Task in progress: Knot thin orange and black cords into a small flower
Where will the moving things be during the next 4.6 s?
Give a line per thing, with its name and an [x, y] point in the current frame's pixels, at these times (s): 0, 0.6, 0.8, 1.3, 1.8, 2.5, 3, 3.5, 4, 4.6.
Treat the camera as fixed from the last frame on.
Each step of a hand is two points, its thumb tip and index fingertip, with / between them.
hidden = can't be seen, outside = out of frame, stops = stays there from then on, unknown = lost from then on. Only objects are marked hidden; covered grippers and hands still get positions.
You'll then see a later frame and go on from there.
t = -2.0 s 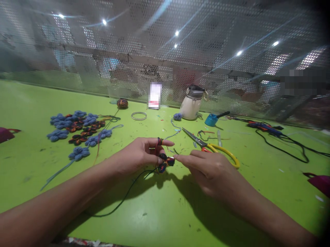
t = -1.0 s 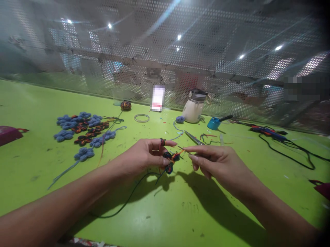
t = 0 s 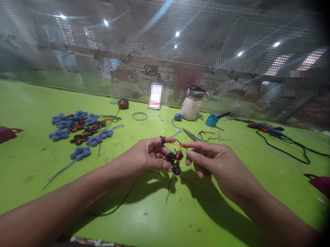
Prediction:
orange and black yarn flower: [175, 162] [174, 164] [174, 165] [174, 164] [176, 169] [172, 166] [169, 159] [168, 159] [168, 163] [172, 164]
green-handled crochet hook: [187, 151] [187, 153] [187, 153] [188, 151] [187, 151] [187, 153] [187, 153] [185, 159] [185, 157] [185, 156]
left hand: [174, 167]/[177, 142] [176, 167]/[181, 147] [175, 168]/[182, 147] [176, 171]/[179, 144] [175, 152]/[179, 139] [178, 162]/[178, 140] [174, 163]/[176, 135] [174, 165]/[180, 139] [175, 167]/[183, 145] [180, 168]/[184, 145]
right hand: [184, 153]/[178, 146] [180, 158]/[177, 147] [180, 157]/[176, 146] [181, 156]/[178, 146] [180, 156]/[178, 147] [180, 155]/[177, 146] [182, 152]/[178, 145] [181, 154]/[177, 148] [177, 158]/[178, 154] [178, 157]/[178, 155]

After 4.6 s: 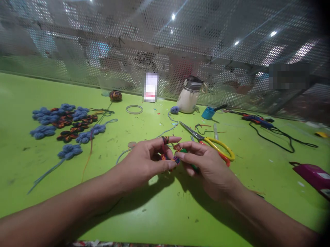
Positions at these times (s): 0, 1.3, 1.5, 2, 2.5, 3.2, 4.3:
orange and black yarn flower: [171, 160] [164, 157] [163, 154] [161, 153] [164, 157] [166, 158] [163, 151]
left hand: [179, 164]/[182, 141] [171, 157]/[173, 124] [169, 155]/[173, 128] [170, 161]/[177, 133] [173, 164]/[175, 136] [171, 159]/[174, 137] [170, 155]/[171, 136]
right hand: [177, 152]/[176, 150] [182, 151]/[176, 141] [184, 152]/[176, 143] [190, 157]/[175, 150] [174, 157]/[169, 149] [174, 157]/[178, 157] [173, 156]/[178, 157]

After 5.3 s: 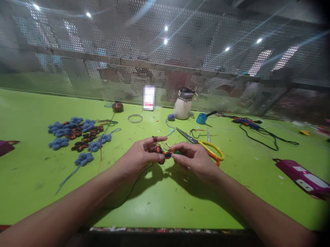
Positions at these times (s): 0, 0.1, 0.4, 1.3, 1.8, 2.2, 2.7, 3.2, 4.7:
orange and black yarn flower: [162, 154] [163, 154] [164, 154] [166, 156] [166, 157] [167, 157] [167, 158] [169, 160] [164, 157]
green-handled crochet hook: [176, 152] [176, 152] [177, 151] [178, 154] [180, 156] [179, 156] [179, 157] [182, 158] [177, 150]
left hand: [169, 157]/[168, 139] [168, 157]/[168, 139] [167, 157]/[169, 140] [171, 159]/[170, 138] [172, 160]/[172, 138] [173, 162]/[172, 138] [174, 162]/[173, 136] [173, 164]/[175, 145] [170, 155]/[170, 137]
right hand: [172, 156]/[170, 153] [173, 156]/[171, 154] [174, 154]/[173, 154] [174, 161]/[174, 159] [174, 162]/[176, 161] [174, 161]/[177, 163] [172, 164]/[177, 162] [176, 168]/[179, 164] [176, 154]/[171, 151]

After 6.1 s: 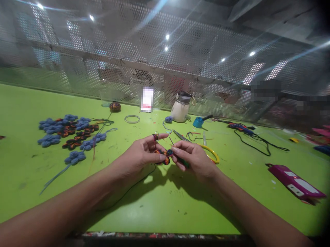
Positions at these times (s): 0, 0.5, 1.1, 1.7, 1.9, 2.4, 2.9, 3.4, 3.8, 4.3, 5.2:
orange and black yarn flower: [165, 156] [162, 158] [164, 160] [163, 162] [162, 161] [163, 162] [161, 161] [160, 161] [160, 162] [159, 163] [161, 158]
left hand: [170, 157]/[168, 135] [162, 158]/[167, 137] [169, 157]/[167, 138] [166, 159]/[166, 138] [166, 159]/[166, 138] [167, 160]/[165, 139] [164, 161]/[165, 139] [164, 161]/[167, 137] [163, 161]/[167, 140] [165, 162]/[166, 140] [165, 158]/[165, 139]
right hand: [173, 148]/[174, 154] [170, 153]/[172, 159] [170, 151]/[170, 157] [170, 151]/[170, 157] [170, 152]/[170, 157] [169, 152]/[170, 159] [172, 154]/[168, 150] [173, 154]/[166, 149] [172, 155]/[166, 151] [172, 157]/[166, 153] [173, 150]/[168, 145]

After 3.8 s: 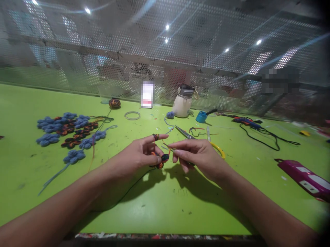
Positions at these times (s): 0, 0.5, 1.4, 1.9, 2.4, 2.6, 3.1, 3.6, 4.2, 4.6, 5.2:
orange and black yarn flower: [161, 161] [161, 161] [163, 156] [162, 154] [161, 156] [161, 157] [161, 156] [160, 155] [160, 159] [161, 169] [160, 175]
green-handled crochet hook: [176, 154] [178, 155] [180, 157] [181, 156] [181, 160] [179, 160] [181, 159] [181, 159] [180, 156] [178, 167] [168, 172]
left hand: [165, 160]/[169, 137] [167, 160]/[168, 137] [167, 156]/[166, 135] [165, 152]/[167, 132] [167, 160]/[169, 132] [166, 163]/[169, 133] [167, 163]/[169, 134] [163, 162]/[168, 135] [163, 163]/[167, 138] [165, 169]/[172, 151] [164, 174]/[173, 158]
right hand: [175, 152]/[167, 148] [175, 154]/[168, 151] [175, 148]/[170, 142] [175, 147]/[170, 142] [173, 151]/[167, 147] [172, 153]/[166, 148] [173, 152]/[167, 146] [173, 152]/[167, 144] [178, 157]/[164, 155] [181, 166]/[167, 169] [184, 171]/[165, 178]

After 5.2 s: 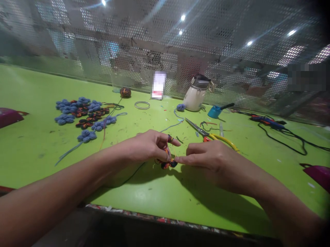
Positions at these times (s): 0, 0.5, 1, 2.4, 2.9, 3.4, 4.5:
orange and black yarn flower: [168, 162] [166, 164] [166, 165] [170, 169] [166, 170] stops
left hand: [173, 161]/[182, 148] [173, 162]/[178, 150] [172, 161]/[177, 152] [173, 167]/[187, 146] [173, 167]/[184, 155] [174, 166]/[183, 154] [173, 167]/[181, 153]
right hand: [194, 161]/[174, 166] [190, 163]/[178, 167] [189, 166]/[178, 169] [192, 159]/[176, 162] [197, 166]/[172, 171] [198, 166]/[178, 172] [193, 170]/[179, 171]

